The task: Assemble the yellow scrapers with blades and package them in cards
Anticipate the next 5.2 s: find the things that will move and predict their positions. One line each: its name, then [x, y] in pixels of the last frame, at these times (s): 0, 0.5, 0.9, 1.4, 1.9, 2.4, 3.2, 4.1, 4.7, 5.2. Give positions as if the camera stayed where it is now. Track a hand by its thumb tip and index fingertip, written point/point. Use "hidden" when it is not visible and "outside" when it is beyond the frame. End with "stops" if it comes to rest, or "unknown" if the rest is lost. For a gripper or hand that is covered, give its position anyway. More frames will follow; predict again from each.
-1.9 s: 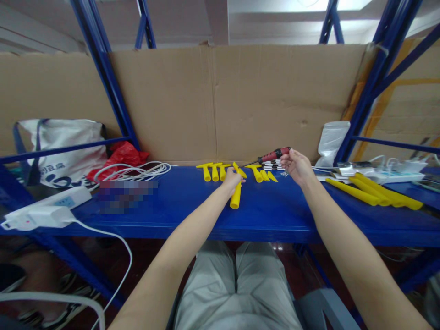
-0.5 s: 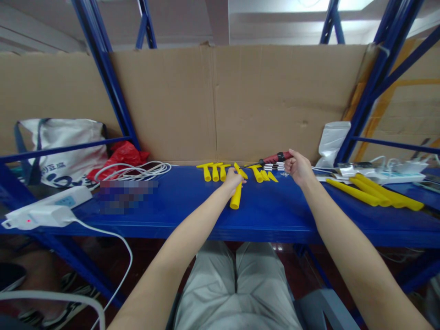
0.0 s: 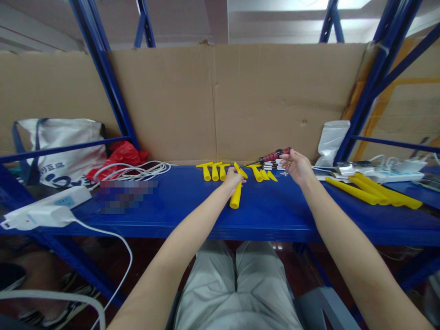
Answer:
red and black screwdriver: [274, 156] [274, 156] [274, 157] [273, 158] [280, 160] [272, 166] [265, 178] [276, 179] stops
left hand: [242, 179]/[239, 168] [242, 179]/[239, 168] [242, 179]/[239, 168] [243, 179]/[240, 169] [244, 177]/[239, 167] [244, 176]/[239, 167] [243, 176]/[239, 166] [244, 181]/[239, 170] [243, 181]/[237, 169] [243, 183]/[240, 179]
right hand: [286, 145]/[287, 152] [287, 144]/[292, 157] [287, 144]/[293, 157] [286, 145]/[293, 156] [290, 145]/[298, 155] [281, 156]/[286, 160] [275, 172]/[275, 174] [284, 171]/[285, 176] [286, 171]/[292, 181] [286, 171]/[296, 173]

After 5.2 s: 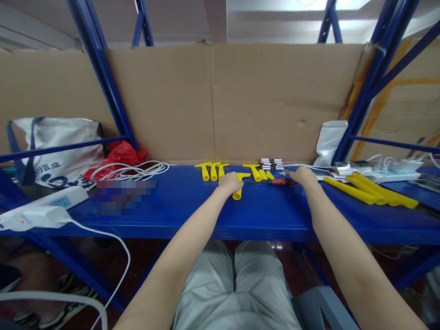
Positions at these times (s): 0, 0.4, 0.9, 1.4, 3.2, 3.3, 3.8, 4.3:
yellow scraper with blade: [238, 185] [239, 184] [240, 184] [240, 185] [229, 171] [227, 171] [224, 167] [228, 166]
black and white packaging card: hidden hidden [277, 163] [276, 165] [266, 153] [264, 151] [248, 164] [245, 165]
left hand: [242, 183]/[239, 179] [242, 180]/[240, 180] [239, 177]/[237, 178] [240, 177]/[237, 178] [230, 164]/[233, 168] [227, 163]/[231, 165] [224, 160]/[225, 161] [230, 160]/[232, 162]
right hand: [285, 170]/[295, 173] [288, 168]/[290, 169] [277, 163]/[278, 155] [273, 163]/[275, 161] [268, 156]/[270, 153] [265, 155]/[268, 152] [252, 169]/[254, 163] [249, 165]/[251, 165]

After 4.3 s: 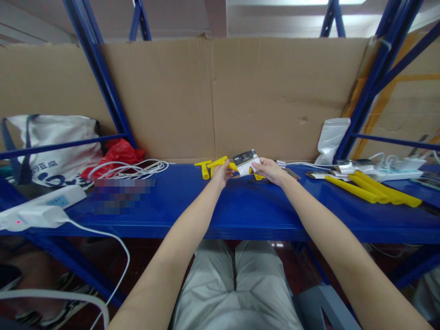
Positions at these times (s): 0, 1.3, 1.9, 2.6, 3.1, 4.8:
yellow scraper with blade: [228, 165] [261, 180] [261, 181] [257, 184] [258, 186] [341, 185]
black and white packaging card: [245, 163] [247, 158] [244, 163] [242, 166] [239, 166] [319, 172]
left hand: [230, 159]/[232, 161] [235, 150]/[242, 155] [238, 166]/[230, 159] [235, 167]/[228, 158] [233, 167]/[231, 160] [230, 165]/[230, 159]
right hand: [249, 164]/[251, 164] [255, 154]/[257, 158] [253, 158]/[255, 161] [250, 163]/[258, 166] [245, 176]/[245, 169] [333, 176]/[324, 174]

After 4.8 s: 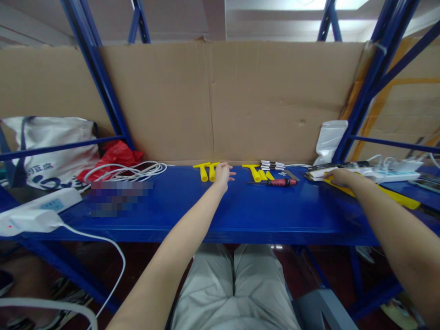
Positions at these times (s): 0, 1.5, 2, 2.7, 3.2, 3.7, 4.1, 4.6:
yellow scraper handle: [203, 171] [203, 171] [203, 171] [202, 169] [202, 170] [215, 158] [263, 164] [252, 173]
left hand: [229, 167]/[229, 161] [233, 169]/[232, 163] [234, 169]/[235, 165] [217, 169]/[208, 163] [211, 178]/[203, 171] [216, 164]/[214, 155] [253, 176]/[257, 163] [247, 182]/[250, 172]
right hand: [332, 178]/[323, 176] [326, 180]/[321, 176] [323, 181]/[320, 176] [277, 152]/[276, 147] [265, 168]/[261, 164] [264, 170]/[260, 165] [277, 153]/[275, 156] [263, 165]/[261, 162]

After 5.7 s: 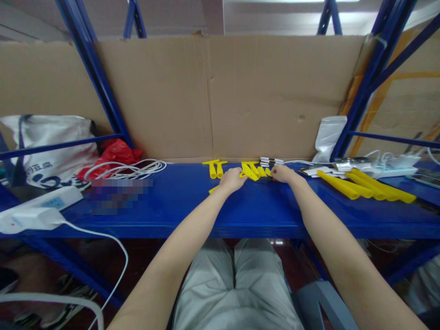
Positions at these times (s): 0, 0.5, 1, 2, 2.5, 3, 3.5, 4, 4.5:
red and black screwdriver: [276, 180] [289, 180] [305, 179] stops
metal scraper blade: hidden hidden [289, 171] [290, 170] [289, 162] [251, 168] stops
left hand: [246, 177]/[243, 174] [245, 177]/[243, 175] [246, 178]/[243, 175] [246, 178]/[243, 175] [246, 178]/[243, 175] [246, 177]/[243, 174] [244, 175]/[241, 169] [246, 175]/[250, 167] [246, 175]/[250, 167]
right hand: [275, 176]/[271, 179] [285, 176]/[285, 176] [285, 169]/[298, 169] [286, 169]/[297, 170] [287, 165]/[294, 166] [262, 174]/[263, 174] [257, 177]/[258, 176] [255, 175]/[257, 174] [255, 173]/[257, 174]

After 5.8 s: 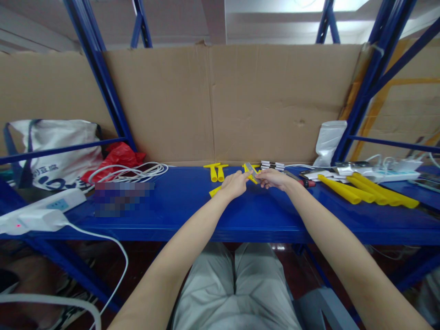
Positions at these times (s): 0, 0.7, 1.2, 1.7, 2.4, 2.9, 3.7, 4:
metal scraper blade: [252, 171] [264, 181] [255, 175] [253, 176] [254, 177] stops
small yellow clamp plate: [270, 177] [270, 177] [270, 177] [270, 176] [275, 168] [264, 171] stops
left hand: [247, 180]/[251, 171] [255, 183]/[260, 174] [249, 181]/[253, 173] [246, 181]/[250, 173] [247, 181]/[249, 171] stops
right hand: [254, 177]/[256, 178] [259, 172]/[259, 174] [272, 170]/[269, 172] [271, 178]/[275, 174] [278, 164]/[277, 165] [265, 164]/[264, 164] stops

